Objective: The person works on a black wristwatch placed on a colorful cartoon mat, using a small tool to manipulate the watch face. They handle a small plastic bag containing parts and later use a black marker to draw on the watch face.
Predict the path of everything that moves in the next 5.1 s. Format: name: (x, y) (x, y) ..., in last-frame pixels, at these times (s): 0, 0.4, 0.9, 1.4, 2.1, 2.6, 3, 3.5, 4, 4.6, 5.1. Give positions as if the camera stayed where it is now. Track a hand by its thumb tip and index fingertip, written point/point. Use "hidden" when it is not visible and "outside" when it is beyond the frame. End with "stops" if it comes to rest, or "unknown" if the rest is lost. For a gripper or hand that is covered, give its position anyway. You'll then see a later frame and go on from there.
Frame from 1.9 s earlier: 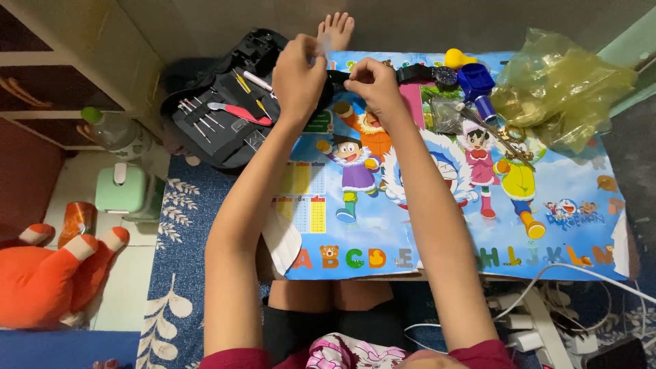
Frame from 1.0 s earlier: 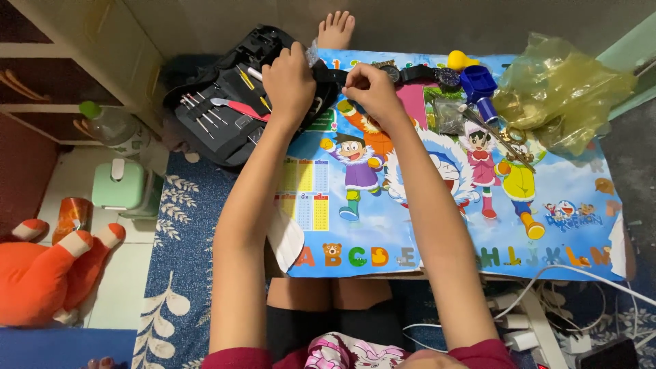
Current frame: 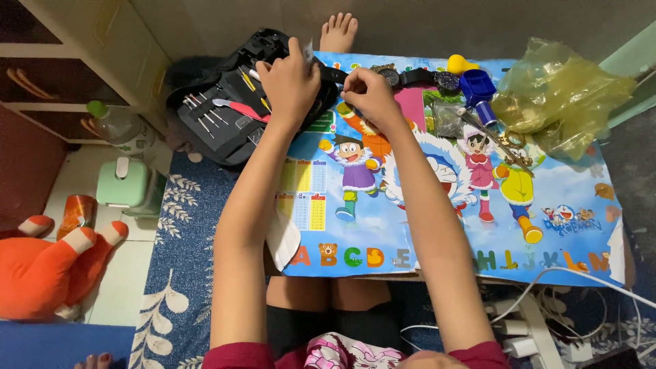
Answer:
small clear plastic bag: (309, 51) (306, 52) (275, 81) stops
left hand: (310, 64)/(297, 48) (311, 66)/(297, 51) (287, 61)/(256, 35) (253, 107)/(242, 84) (249, 78)/(238, 69) (247, 83)/(236, 75) (255, 84)/(241, 80) (260, 77)/(249, 81) (259, 80)/(255, 90) (252, 88)/(253, 89) (235, 85)/(236, 75)
right hand: (343, 95)/(346, 92) (345, 97)/(346, 94) (335, 101)/(339, 84) (333, 101)/(331, 86) (333, 102)/(331, 91) (333, 103)/(331, 91) (335, 105)/(334, 93) stops

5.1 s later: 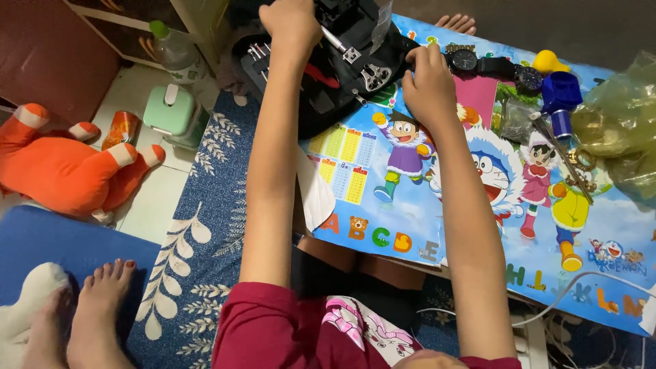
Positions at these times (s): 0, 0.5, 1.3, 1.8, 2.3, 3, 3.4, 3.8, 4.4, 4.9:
black zip tool case: (318, 62) (318, 62) (318, 62) (318, 62) (325, 67) (330, 89) (326, 88) (356, 82) (394, 76) (394, 76)
small clear plastic box: (322, 101) (322, 101) (322, 101) (322, 101) (322, 101) (351, 133) (377, 135) (470, 159) (515, 157) (505, 162)
bunch of small black parts: hidden hidden hidden hidden hidden (358, 133) (380, 136) (457, 160) (484, 164) (472, 170)
left hand: (303, 26)/(306, 15) (290, 31)/(288, 28) (285, 30)/(284, 28) (325, 66)/(327, 52) (294, 108)/(298, 107) (312, 141)/(318, 150) (311, 143)/(318, 152) (330, 145)/(335, 137) (473, 155)/(480, 142) (453, 169)/(459, 160)
right hand: (411, 73)/(411, 59) (411, 74)/(412, 62) (415, 71)/(417, 57) (411, 75)/(405, 71) (328, 120)/(344, 102) (354, 144)/(370, 132) (384, 151)/(400, 133) (464, 176)/(474, 154) (514, 160)/(524, 137) (495, 158)/(505, 141)

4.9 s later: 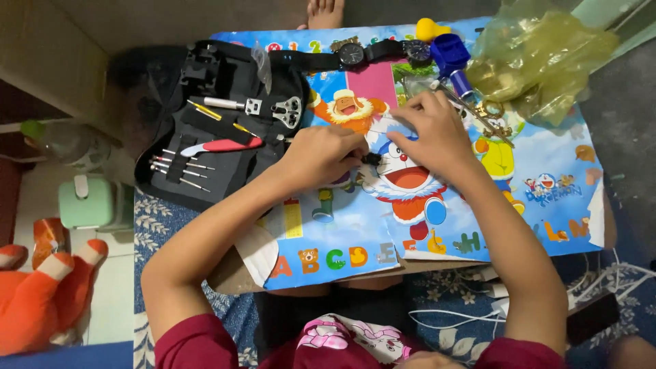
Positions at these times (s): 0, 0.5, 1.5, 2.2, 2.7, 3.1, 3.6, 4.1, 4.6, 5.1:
small clear plastic box: (369, 158) (369, 158) (362, 150) (361, 149) (362, 148) (363, 149) (362, 146) (368, 144) (387, 133) (401, 125)
bunch of small black parts: (371, 159) (369, 158) (361, 150) (361, 149) (361, 149) (363, 149) (361, 146) (365, 146) (385, 134) (399, 126)
left hand: (354, 164)/(356, 154) (352, 163)/(359, 141) (347, 157)/(349, 140) (345, 159)/(347, 139) (345, 157)/(347, 139) (346, 156)/(347, 139) (348, 155)/(346, 137) (349, 164)/(349, 141) (354, 165)/(362, 132) (355, 165)/(361, 142)
right hand: (392, 136)/(394, 117) (389, 130)/(397, 108) (378, 153)/(381, 134) (394, 132)/(395, 115) (381, 135)/(389, 121) (379, 131)/(380, 104) (369, 155)/(373, 130) (377, 150)/(377, 131) (401, 140)/(393, 118) (412, 131)/(406, 109)

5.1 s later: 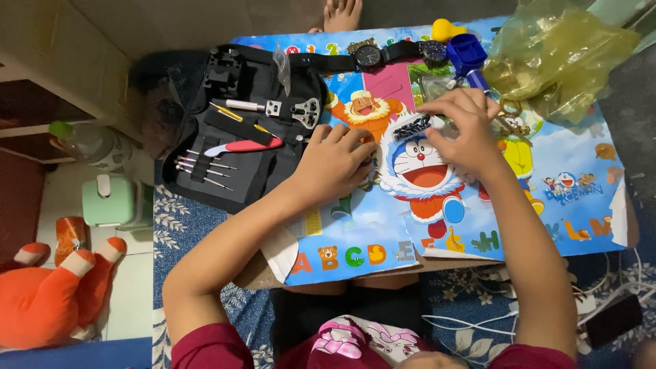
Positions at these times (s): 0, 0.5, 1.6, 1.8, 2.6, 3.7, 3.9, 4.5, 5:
bunch of small black parts: (412, 127) (417, 128) (405, 135) (403, 136) (393, 136) stops
left hand: (367, 167)/(374, 144) (366, 169)/(373, 146) (367, 168)/(372, 146) (366, 169)/(371, 147) (367, 169)/(372, 148) (377, 162)/(372, 117) (374, 156)/(375, 125) (356, 149)/(342, 139) (360, 147)/(349, 141)
right hand: (425, 132)/(420, 110) (430, 134)/(421, 112) (420, 131)/(412, 110) (419, 130)/(410, 106) (412, 135)/(402, 108) (415, 137)/(414, 115) (403, 150)/(399, 126) (430, 122)/(432, 104) (434, 97)/(439, 73)

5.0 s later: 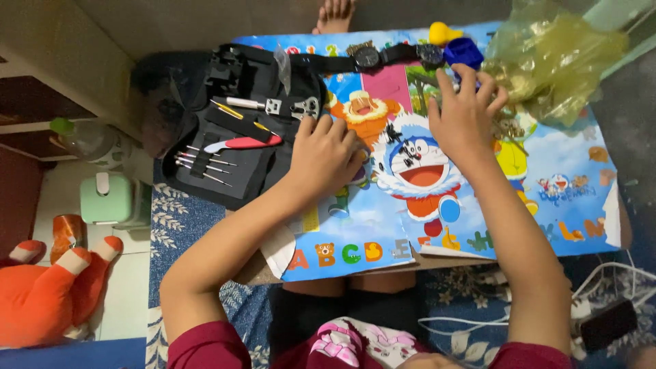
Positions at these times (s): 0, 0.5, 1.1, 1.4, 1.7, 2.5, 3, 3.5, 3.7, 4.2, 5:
dark metal tweezers: hidden (429, 94) (466, 81) (462, 89) (445, 82) (431, 116) (442, 119) (427, 122) (427, 129) (425, 130) (427, 123)
left hand: (360, 147)/(349, 141) (361, 151)/(350, 139) (360, 150)/(352, 138) (351, 135)/(344, 123) (344, 138)/(341, 129) (345, 140)/(338, 132) (360, 151)/(347, 128) (376, 191)/(370, 178) (376, 193)/(372, 176) (379, 192)/(380, 174) (384, 191)/(381, 177)
right hand: (434, 98)/(438, 74) (428, 93)/(433, 93) (467, 81)/(464, 76) (469, 83)/(467, 78) (446, 92)/(448, 80) (416, 128)/(408, 100) (423, 111)/(421, 107) (417, 117)/(406, 117) (417, 121)/(407, 122) (418, 124)/(410, 117) (428, 120)/(423, 126)

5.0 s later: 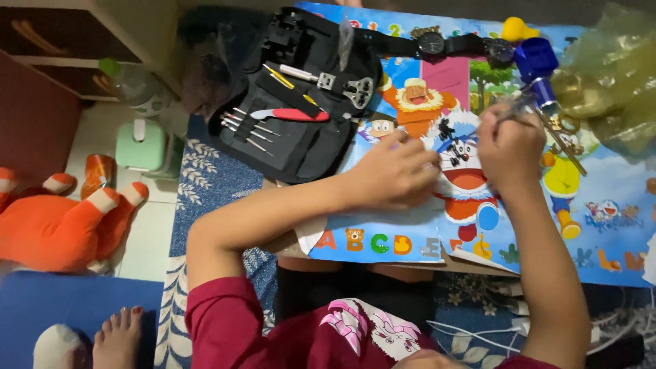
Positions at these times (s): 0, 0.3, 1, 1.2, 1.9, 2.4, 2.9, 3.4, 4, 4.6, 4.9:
dark metal tweezers: (492, 121) (510, 109) (493, 123) (487, 126) (486, 137) (470, 139) (494, 140) (482, 145) (479, 142) (483, 145) (477, 138)
left hand: (431, 184)/(432, 170) (421, 146)/(419, 129) (412, 147)/(394, 136) (411, 151)/(395, 137) (410, 155)/(400, 138) (410, 155)/(399, 139) (411, 155)/(401, 140) (411, 157)/(400, 140) (412, 157)/(399, 142) (422, 167)/(404, 151) (423, 170)/(404, 152)
right hand: (492, 118)/(483, 123) (473, 120)/(487, 148) (456, 120)/(468, 140) (456, 122)/(465, 139) (450, 128)/(453, 145) (442, 130)/(451, 146) (458, 133)/(467, 155) (446, 136)/(456, 156) (450, 135)/(460, 158) stops

